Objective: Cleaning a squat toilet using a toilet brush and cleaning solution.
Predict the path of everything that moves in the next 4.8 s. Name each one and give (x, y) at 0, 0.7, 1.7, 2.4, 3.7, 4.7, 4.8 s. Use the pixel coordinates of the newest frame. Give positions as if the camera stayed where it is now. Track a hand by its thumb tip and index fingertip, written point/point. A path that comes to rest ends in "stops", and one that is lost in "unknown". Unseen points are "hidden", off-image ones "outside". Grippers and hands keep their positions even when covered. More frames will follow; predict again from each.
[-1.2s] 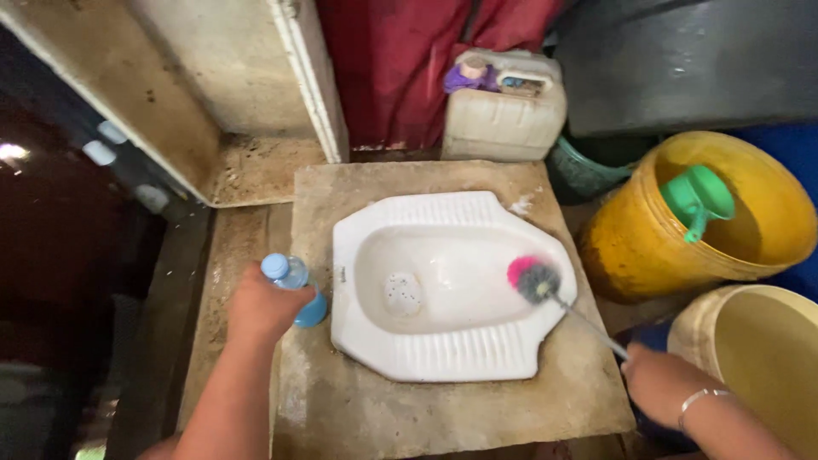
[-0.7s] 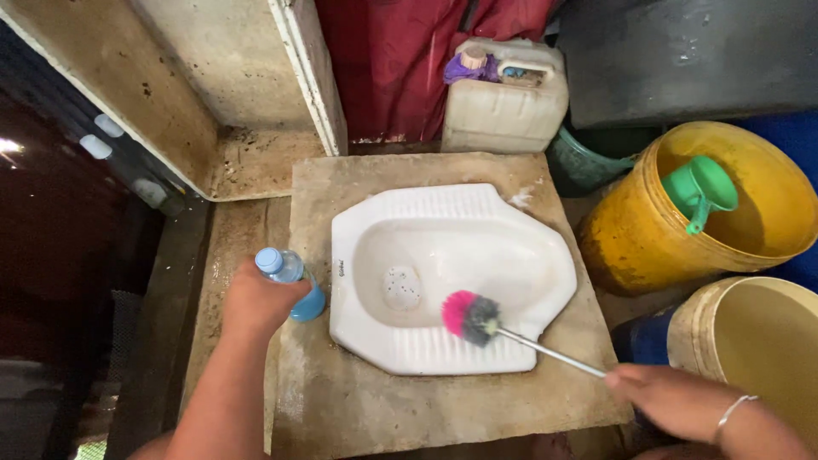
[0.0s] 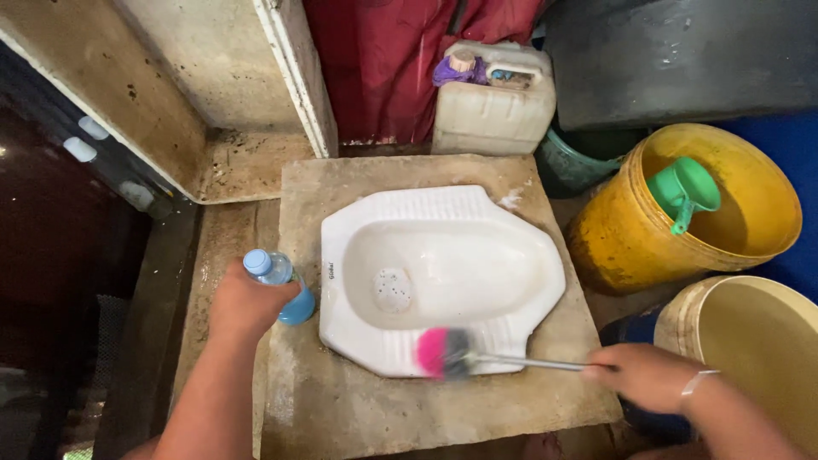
pink and grey toilet brush: (505, 360) (553, 354) (499, 331) (488, 316) (489, 315) (566, 278) (547, 296)
bottle of blue cleaning solution: (279, 286) (279, 285) (283, 288) (288, 319) (299, 312) (293, 305) (291, 304)
left hand: (299, 288)/(253, 268) (298, 288)/(255, 272) (301, 292)/(257, 269) (305, 329)/(272, 295) (321, 322)/(283, 292) (309, 311)/(260, 297) (309, 311)/(259, 294)
right hand: (588, 376)/(601, 382) (638, 375)/(646, 383) (570, 356)/(580, 362) (561, 342)/(570, 345) (551, 346)/(564, 356) stops

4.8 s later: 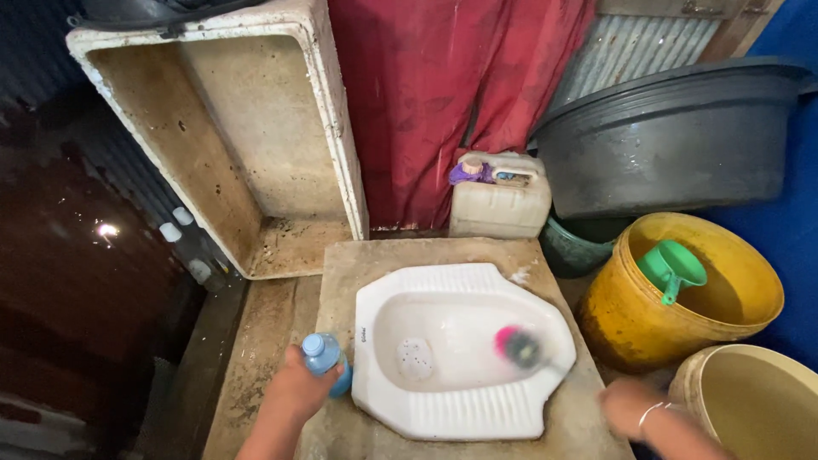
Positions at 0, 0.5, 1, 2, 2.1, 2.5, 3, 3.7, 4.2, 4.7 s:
pink and grey toilet brush: (551, 365) (543, 365) (499, 378) (543, 342) (522, 359) (528, 366) (557, 372) (570, 359) (545, 353) (527, 369)
right hand: (560, 412)/(576, 425) (572, 407)/(583, 417) (551, 409)/(560, 419) (595, 380)/(599, 392) (583, 399)/(586, 403) (569, 400)/(576, 406) (607, 407)/(618, 419) (601, 399)/(612, 412) (593, 389)/(602, 401) (598, 400)/(594, 400)

